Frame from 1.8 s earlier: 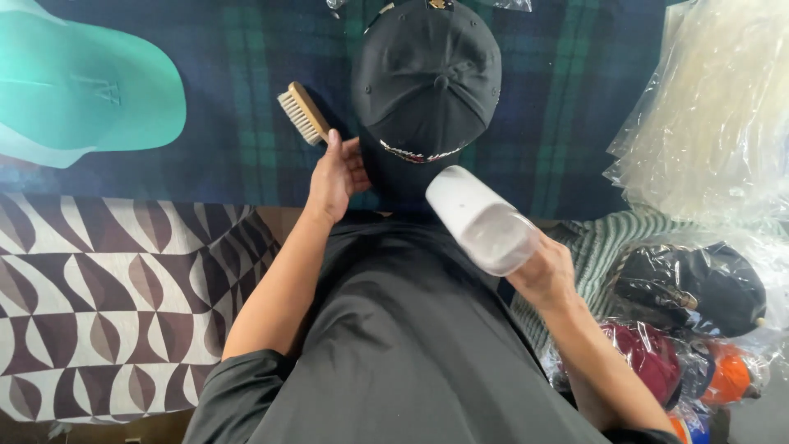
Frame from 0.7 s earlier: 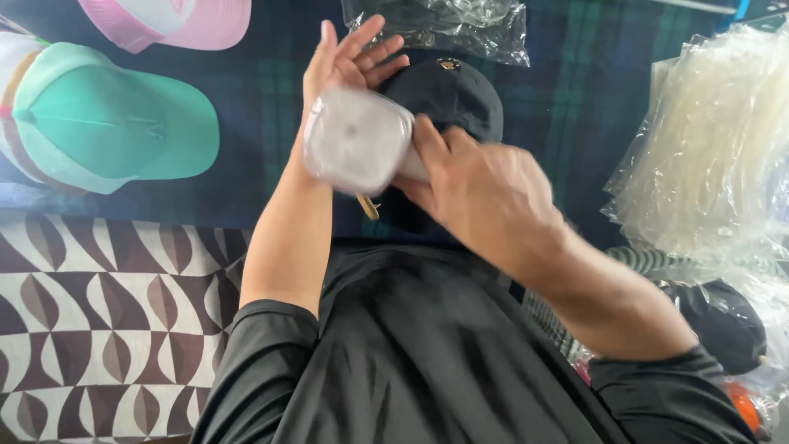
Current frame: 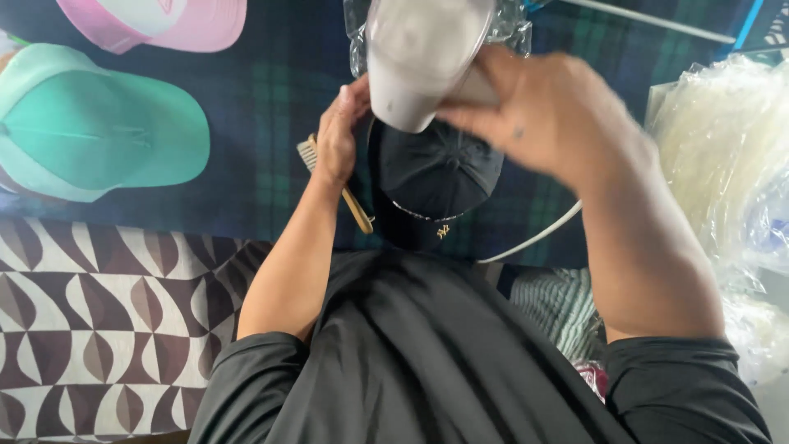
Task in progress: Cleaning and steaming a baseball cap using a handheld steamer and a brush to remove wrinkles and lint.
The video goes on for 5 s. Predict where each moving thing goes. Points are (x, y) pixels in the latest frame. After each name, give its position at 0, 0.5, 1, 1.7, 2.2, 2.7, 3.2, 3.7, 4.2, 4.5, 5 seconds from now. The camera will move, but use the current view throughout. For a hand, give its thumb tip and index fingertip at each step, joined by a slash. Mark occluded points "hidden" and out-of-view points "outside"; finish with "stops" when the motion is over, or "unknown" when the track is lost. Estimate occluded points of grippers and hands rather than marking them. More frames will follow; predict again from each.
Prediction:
white handheld steamer: (425, 59) (520, 31) (555, 161) (550, 178) (565, 161) (542, 164) (538, 169) (554, 221) (571, 156) (580, 70) (546, 194)
left hand: (345, 91)/(373, 75) (398, 91)/(412, 83) stops
right hand: (439, 116)/(484, 85) (544, 37)/(541, 43) (569, 176)/(548, 190) (545, 219)/(560, 205) (554, 209)/(569, 191) (550, 176)/(532, 193) (546, 186)/(521, 210) (550, 252)/(532, 256) (558, 202)/(581, 169) (581, 98)/(581, 103) (556, 210)/(538, 230)

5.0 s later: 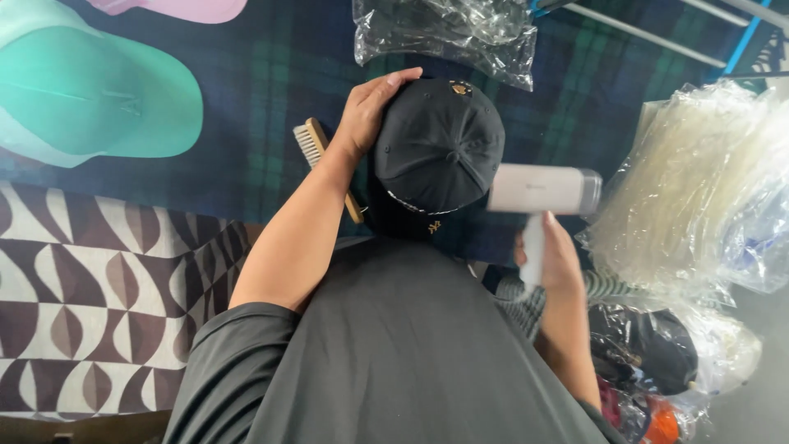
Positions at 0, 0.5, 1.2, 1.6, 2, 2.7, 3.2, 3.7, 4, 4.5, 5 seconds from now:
white handheld steamer: (540, 195) (467, 244) (481, 150) (696, 153) (541, 100) (308, 89) (318, 197) (606, 276) (672, 221) (585, 184) (614, 202)
left hand: (399, 76)/(419, 74) (465, 275)/(457, 191) (386, 183)/(369, 125) (466, 141)/(451, 100) (399, 141)/(393, 95) (317, 141)/(319, 108) (329, 223)/(321, 208) (520, 277)/(537, 253) (538, 289)/(544, 255) (351, 242)/(351, 258) (358, 174)/(361, 170)
right hand: (548, 210)/(529, 229) (537, 226)/(500, 198) (462, 184)/(486, 157) (462, 184)/(482, 164) (465, 190)/(486, 159) (469, 184)/(491, 155) (477, 185)/(493, 156) (494, 299)/(529, 270) (581, 217)/(625, 202) (535, 188)/(568, 172) (504, 192)/(524, 179)

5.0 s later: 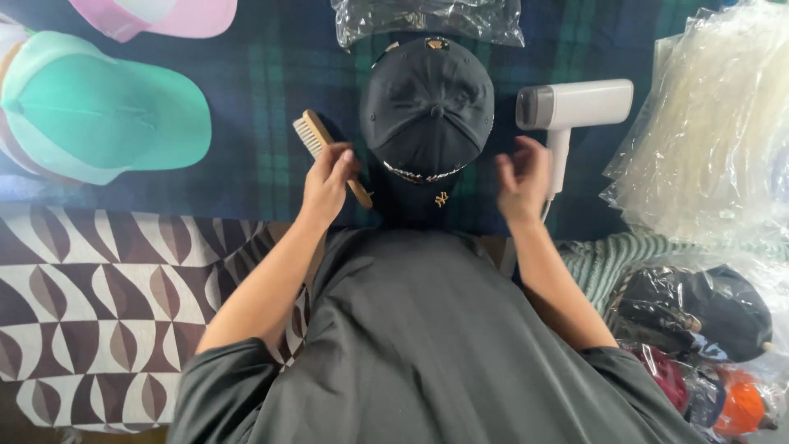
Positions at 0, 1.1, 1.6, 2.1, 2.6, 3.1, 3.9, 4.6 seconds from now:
black embroidered baseball cap: (428, 123) (424, 129) (442, 99) (408, 88) (390, 106) (447, 108) (444, 94) (450, 98)
left hand: (349, 155)/(353, 152) (367, 146)/(364, 136) (376, 154)/(363, 117) (359, 181)/(359, 131) (333, 161)/(366, 135) (317, 133)/(346, 100) (328, 97)/(370, 90) (367, 80)/(384, 53)
right hand: (503, 154)/(521, 137) (473, 164)/(485, 148) (515, 151)/(521, 127) (439, 207)/(413, 159) (392, 221)/(387, 202) (529, 110)/(549, 56) (569, 92)/(550, 77) (517, 93)/(531, 62)

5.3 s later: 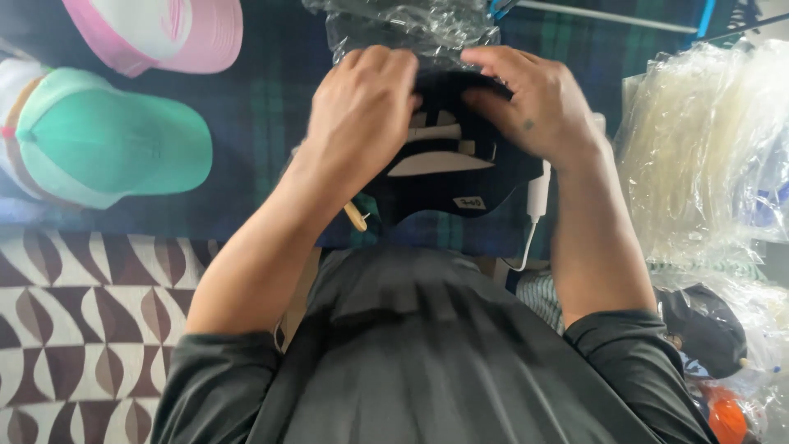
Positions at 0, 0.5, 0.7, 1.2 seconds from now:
left hand: (406, 105)/(398, 69) (374, 92)/(377, 100) (379, 112)/(352, 119) (367, 133)/(360, 124)
right hand: (472, 91)/(472, 67) (478, 91)/(482, 64) (512, 111)/(519, 112) (510, 131)/(525, 127)

